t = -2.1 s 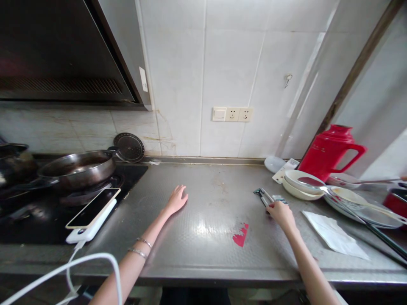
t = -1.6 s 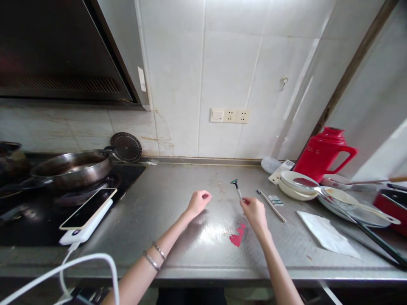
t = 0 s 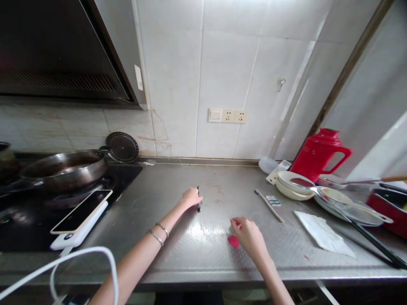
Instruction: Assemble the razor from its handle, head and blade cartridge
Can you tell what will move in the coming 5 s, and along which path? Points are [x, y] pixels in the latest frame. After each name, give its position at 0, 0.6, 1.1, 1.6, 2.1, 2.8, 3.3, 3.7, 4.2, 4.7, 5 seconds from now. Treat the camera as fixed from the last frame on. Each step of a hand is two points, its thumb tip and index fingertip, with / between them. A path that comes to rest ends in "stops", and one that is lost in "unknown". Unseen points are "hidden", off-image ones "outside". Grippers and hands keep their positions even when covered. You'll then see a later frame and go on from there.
white toothbrush: [270, 205] [270, 205] [267, 201] [266, 204] [221, 203] [207, 202] stops
clear pack of razor cartridges: [273, 201] [273, 201] [273, 201] [273, 201] [273, 201] [273, 201] [273, 201] [273, 201] [274, 200] [273, 199] [252, 190]
right hand: [234, 221]/[231, 225] [273, 210]/[272, 211] [270, 206]/[270, 208] [265, 203]/[267, 207] [221, 201]/[222, 206] [207, 199]/[208, 201] [239, 197]/[236, 196] [284, 202]/[273, 193] [284, 205]/[269, 194] [282, 205]/[269, 194] [259, 197]/[251, 186]

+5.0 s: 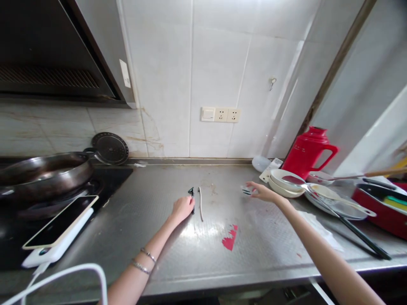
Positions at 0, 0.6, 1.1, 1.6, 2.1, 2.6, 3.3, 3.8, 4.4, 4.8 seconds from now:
clear pack of razor cartridges: [246, 190] [208, 198] stops
left hand: [193, 199]/[192, 205] [193, 200]/[191, 205] [192, 200]/[192, 205] [194, 203]/[192, 206] [194, 202]/[191, 206] [189, 196]/[186, 199] [178, 194]/[172, 188] [178, 194]/[172, 188] [177, 191]/[177, 190] [196, 194]/[190, 197]
right hand: [253, 196]/[244, 185] [214, 204]/[207, 192] [213, 204]/[208, 191] [201, 208]/[205, 213] [201, 209]/[204, 213] [210, 196]/[213, 201] [226, 193]/[224, 189] stops

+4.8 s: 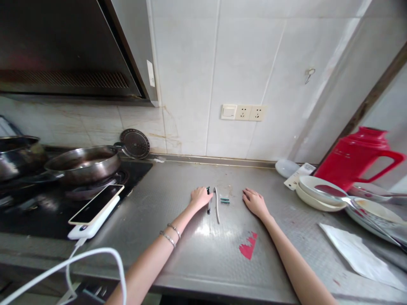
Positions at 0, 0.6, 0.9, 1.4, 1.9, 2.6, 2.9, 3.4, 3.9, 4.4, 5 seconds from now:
silver and black razor handle: [209, 202] [205, 195] [189, 186] [182, 186] [182, 186] [203, 191] [204, 192] [205, 188] stops
small dark blade cartridge: [208, 188] [203, 182] [195, 179] [187, 181] stops
white toothbrush: [217, 205] [217, 205] [217, 205] [217, 205] [217, 205] [217, 205] [217, 205] [218, 204] [224, 177] [225, 183] [225, 183]
left hand: [212, 194]/[206, 195] [207, 185]/[206, 191] [193, 179]/[195, 184] [186, 179]/[185, 185] [187, 178]/[186, 185] [205, 183]/[208, 189] [207, 185]/[208, 190] [209, 187]/[207, 189] stops
right hand: [245, 196]/[243, 191] [245, 196]/[242, 191] [244, 196]/[242, 191] [245, 196]/[243, 191] [245, 196]/[242, 191] [245, 195]/[242, 191] [244, 192]/[241, 191] [217, 205]/[220, 209] [233, 183]/[227, 181] [234, 185]/[230, 184] [235, 186]/[230, 185]

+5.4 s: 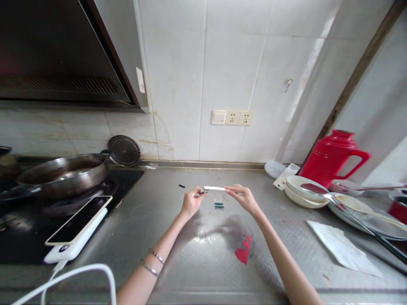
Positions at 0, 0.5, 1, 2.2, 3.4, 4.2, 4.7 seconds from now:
right hand: [227, 191]/[223, 188] [229, 192]/[226, 189] [229, 193]/[226, 191] [231, 195]/[227, 193] [234, 197]/[229, 193] [230, 196]/[226, 193] [230, 193]/[227, 191]

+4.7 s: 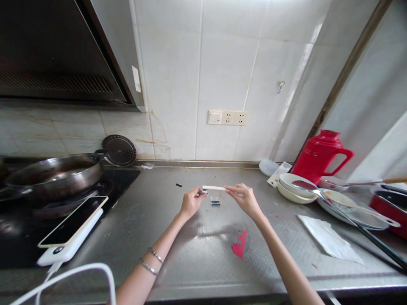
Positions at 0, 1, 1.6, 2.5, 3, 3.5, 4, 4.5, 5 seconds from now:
white toothbrush: [218, 188] [213, 198] [213, 200] [211, 204] [209, 207] [207, 208] [208, 207] [228, 205] [217, 199]
left hand: [206, 194]/[203, 196] [198, 191]/[202, 195] [198, 191]/[201, 195] [201, 194]/[204, 196] [201, 196]/[204, 197] [201, 196]/[204, 197] [201, 196]/[204, 197] [204, 193]/[203, 194] [201, 192]/[205, 197]
right hand: [226, 191]/[224, 188] [216, 207]/[212, 204] [215, 213]/[213, 204] [213, 214]/[211, 207] [209, 218]/[208, 210] [209, 219]/[207, 210] [208, 222]/[208, 212] [227, 217]/[226, 209] [221, 214]/[221, 204]

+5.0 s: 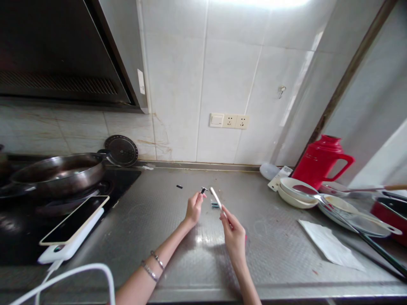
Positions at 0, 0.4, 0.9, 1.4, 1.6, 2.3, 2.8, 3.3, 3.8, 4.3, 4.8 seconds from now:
silver and black razor handle: [202, 193] [204, 195] [207, 203] [206, 203] [203, 196] [203, 197] [203, 197] [202, 197] [203, 193] stops
white toothbrush: [218, 202] [216, 200] [216, 199] [217, 200] [223, 202] [222, 196] [222, 196] [220, 196] [228, 195] [208, 204] [208, 205]
left hand: [202, 194]/[206, 199] [204, 194]/[208, 202] [210, 198]/[212, 205] [209, 197]/[211, 204] [205, 192]/[207, 198] [210, 199]/[210, 203] [209, 199]/[210, 203] [207, 198]/[209, 201] [205, 192]/[207, 196] stops
right hand: [222, 217]/[222, 207] [221, 215]/[220, 206] [222, 214]/[221, 204] [223, 214]/[222, 206] [230, 215]/[228, 207] [230, 199]/[225, 197] [232, 199]/[228, 197] [230, 198]/[225, 195] [231, 208]/[228, 203] [209, 212]/[205, 215] [209, 215]/[203, 218]

